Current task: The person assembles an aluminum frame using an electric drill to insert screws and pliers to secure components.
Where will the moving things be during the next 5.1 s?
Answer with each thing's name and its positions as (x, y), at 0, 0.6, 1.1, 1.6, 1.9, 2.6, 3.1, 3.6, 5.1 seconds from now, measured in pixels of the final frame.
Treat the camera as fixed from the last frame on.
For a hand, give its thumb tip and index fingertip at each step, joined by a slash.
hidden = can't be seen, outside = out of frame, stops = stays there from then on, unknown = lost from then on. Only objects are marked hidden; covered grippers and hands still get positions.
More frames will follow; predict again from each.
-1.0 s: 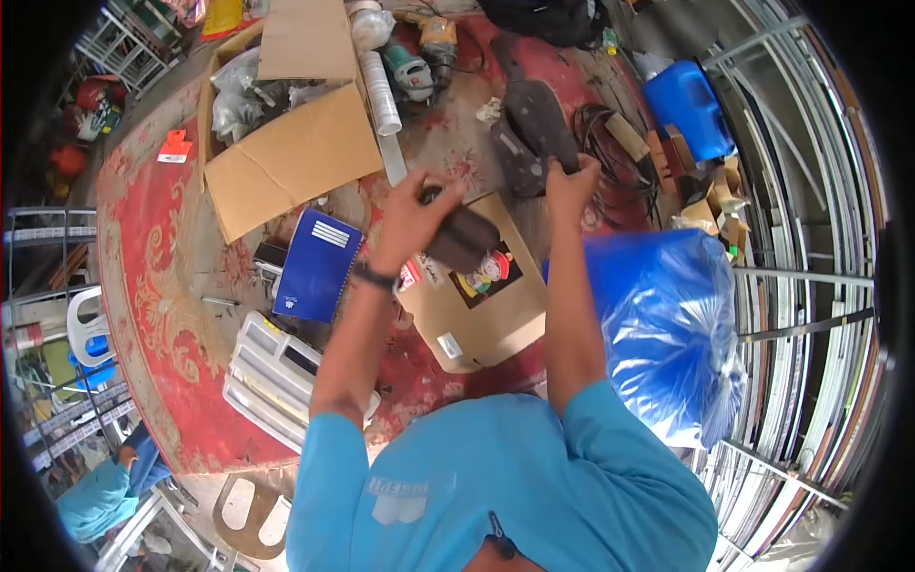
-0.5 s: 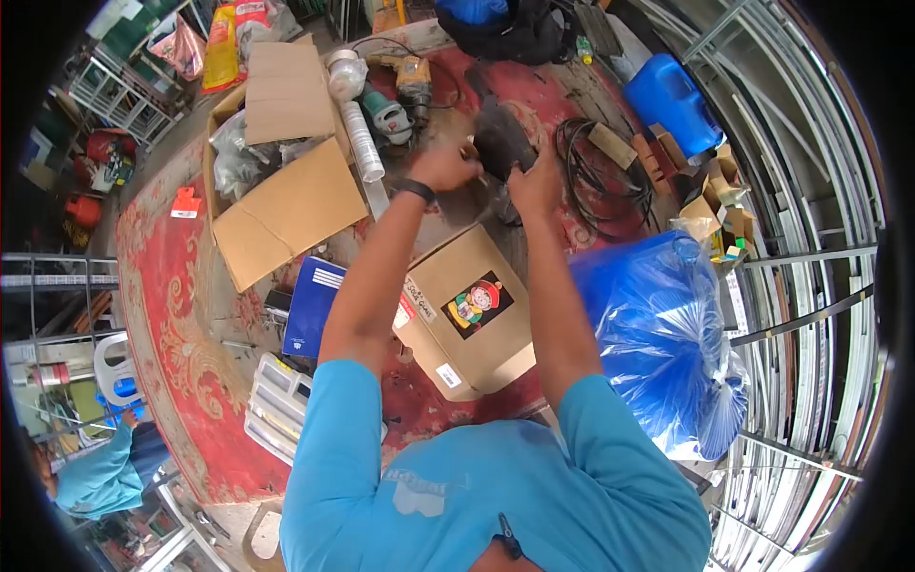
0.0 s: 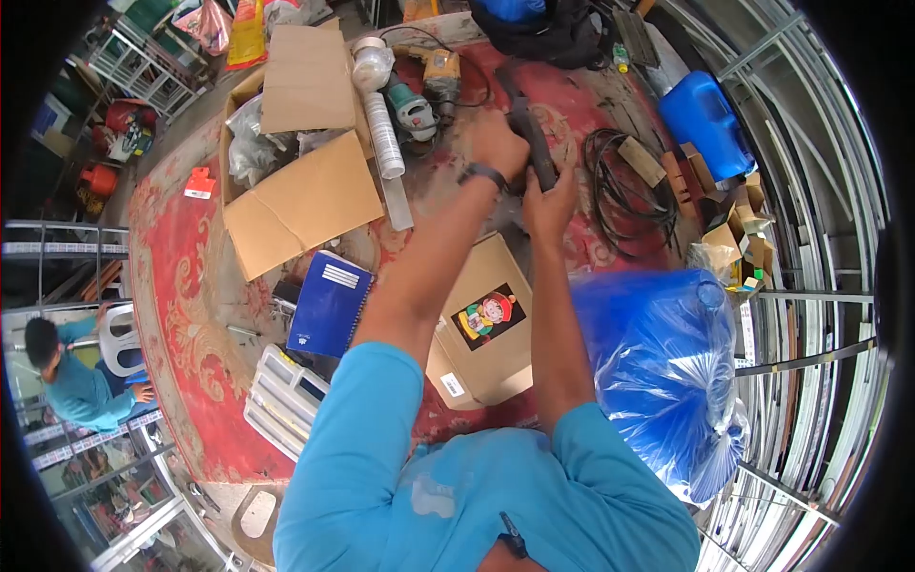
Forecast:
dark sling bag: (530, 139) (529, 159) (518, 159) (527, 163) (485, 230) hidden hidden hidden hidden
left hand: (514, 140)/(502, 129) (513, 182)/(509, 176) (523, 213)/(518, 200) (505, 160)/(494, 144) (477, 380)/(467, 360) (429, 569)/(423, 567) outside outside outside
right hand: (531, 175)/(551, 164) (533, 181)/(560, 174) (527, 200)/(556, 183) (527, 201)/(556, 183) (495, 232)/(550, 208) (371, 568)/(345, 558) outside outside outside

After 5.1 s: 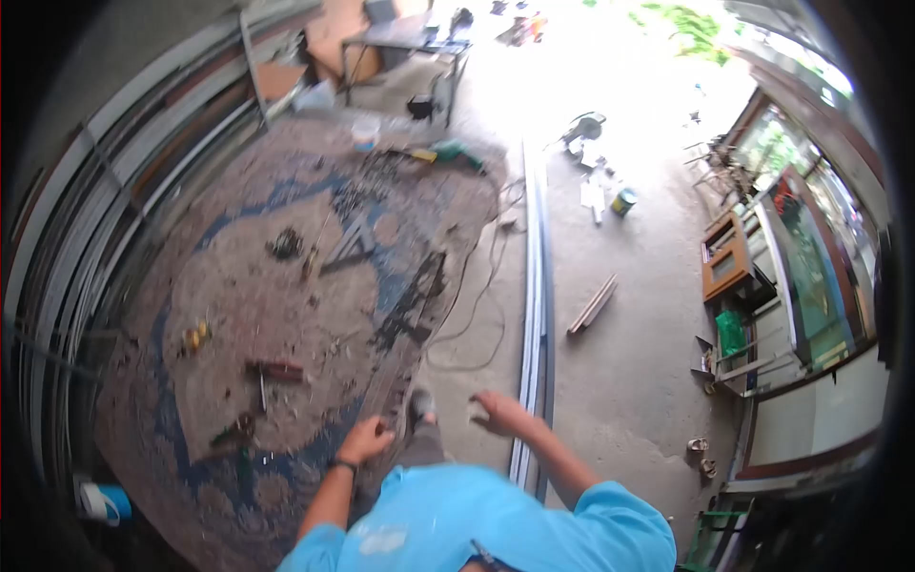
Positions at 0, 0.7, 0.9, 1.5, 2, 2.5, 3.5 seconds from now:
small metal tool bit: (380, 426) (344, 336) stops
small yellow packet: (194, 337) (194, 337) (194, 337) (201, 327) (198, 352) (200, 359) (204, 350)
left hand: (392, 435)/(385, 424) (334, 335)/(325, 335) (275, 348)/(266, 352) (205, 332)/(193, 325) (185, 352)/(184, 351) (188, 368)/(184, 364) (201, 348)/(201, 352)
right hand: (472, 421)/(472, 400) (449, 337)/(440, 324) (427, 315)/(419, 302) (450, 330)/(449, 320) (424, 340)/(427, 327) (444, 349)/(445, 337) (446, 345)/(446, 332)

